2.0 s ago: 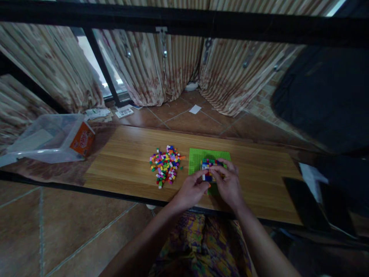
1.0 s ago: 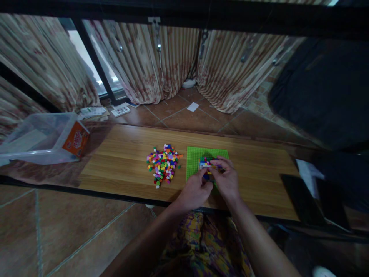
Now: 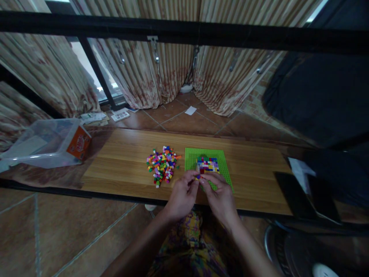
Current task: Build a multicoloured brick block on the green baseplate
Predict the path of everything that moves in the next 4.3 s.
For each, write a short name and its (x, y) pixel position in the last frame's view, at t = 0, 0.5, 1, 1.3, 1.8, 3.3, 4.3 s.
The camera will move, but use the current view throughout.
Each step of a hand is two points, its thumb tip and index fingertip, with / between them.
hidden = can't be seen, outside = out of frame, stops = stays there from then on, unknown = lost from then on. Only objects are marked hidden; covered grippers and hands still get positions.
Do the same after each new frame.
small purple brick: (199, 177) (204, 176) (205, 168) (204, 168) hidden hidden hidden
small yellow brick: (196, 179) hidden hidden hidden hidden hidden (191, 190)
left hand: (199, 180)/(202, 176) (197, 183)/(199, 185) (202, 182)/(204, 171) (205, 182)/(208, 171) (205, 181)/(209, 172) (201, 200)/(202, 186) (192, 189)/(192, 185)
right hand: (202, 180)/(198, 177) (208, 181)/(204, 178) (207, 170)/(205, 170) (207, 168)/(205, 169) (207, 167)/(206, 168) (204, 197)/(197, 196) (222, 176)/(218, 176)

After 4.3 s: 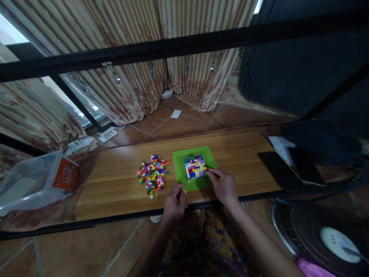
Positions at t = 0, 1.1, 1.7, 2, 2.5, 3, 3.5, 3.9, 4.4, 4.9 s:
small yellow brick: (185, 192) (185, 193) (185, 191) (197, 184) (206, 172) stops
left hand: (185, 191)/(185, 187) (186, 192)/(186, 187) (185, 194)/(186, 192) (187, 194)/(187, 191) (187, 195)/(188, 193) (187, 195)/(189, 194) (187, 195)/(189, 194) (187, 194)/(188, 193) (169, 205)/(174, 203) (139, 210)/(144, 213)
right hand: (209, 171)/(206, 172) (207, 173)/(206, 174) (188, 193)/(184, 194) (199, 185)/(197, 185) (208, 173)/(206, 173) (208, 173)/(205, 173) (209, 174)/(203, 174) (209, 175)/(203, 174) (196, 193)/(190, 191) (165, 186)/(162, 187)

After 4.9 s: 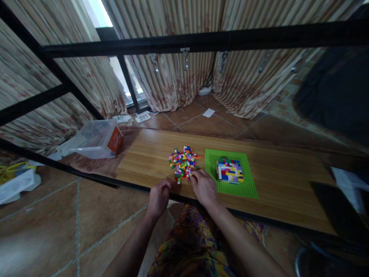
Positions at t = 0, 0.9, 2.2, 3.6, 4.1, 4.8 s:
left hand: (167, 188)/(171, 192) (162, 156)/(166, 155) (167, 147)/(168, 147) stops
right hand: (193, 177)/(190, 176) (196, 179)/(193, 181) (241, 176)/(240, 177) (239, 177)/(240, 176) (235, 175)/(242, 173) (239, 175)/(239, 178)

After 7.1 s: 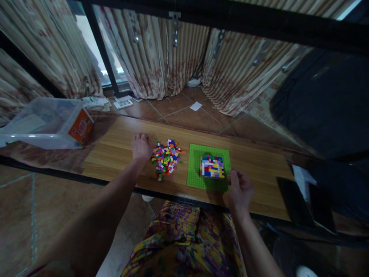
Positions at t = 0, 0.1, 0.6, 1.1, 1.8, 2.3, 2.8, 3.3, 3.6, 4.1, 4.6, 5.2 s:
small lime green brick: hidden hidden hidden hidden hidden (204, 181) (219, 175) (219, 175) (219, 175) hidden hidden hidden
right hand: (232, 172)/(230, 171) (230, 175)/(228, 173) (159, 184)/(159, 181) (170, 175)/(169, 176) (168, 174)/(166, 174) (206, 183)/(203, 179) (219, 175)/(218, 173) (217, 175)/(219, 173) (220, 175)/(223, 172) (220, 172)/(222, 172) (220, 173)/(224, 170) (168, 159)/(162, 157)

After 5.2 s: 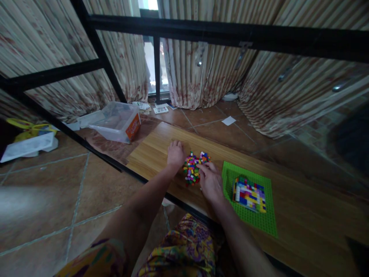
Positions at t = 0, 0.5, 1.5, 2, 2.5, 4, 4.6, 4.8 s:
small light green brick: hidden hidden (203, 168) (209, 173) (205, 168) (253, 215) (255, 203) (255, 203)
right hand: (201, 171)/(195, 167) (205, 174)/(200, 172) (203, 167)/(201, 168) (210, 167)/(208, 168) (204, 167)/(203, 168) (253, 219)/(250, 214) (256, 204)/(257, 200) (256, 205)/(256, 201)

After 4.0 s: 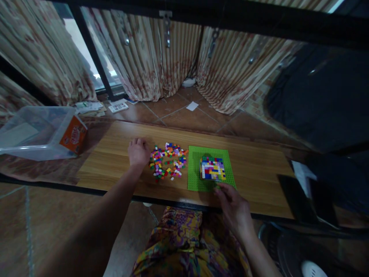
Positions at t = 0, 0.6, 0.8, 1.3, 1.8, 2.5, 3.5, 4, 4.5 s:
small light green brick: (217, 187) (217, 176) (217, 177) (218, 177) hidden hidden hidden hidden hidden
right hand: (217, 191)/(215, 187) (217, 177)/(218, 173) (217, 178)/(217, 175) (218, 183)/(216, 176) (221, 186)/(227, 176) (182, 179)/(179, 175) (187, 181)/(180, 178) (184, 181)/(178, 179) (179, 171)/(177, 171)

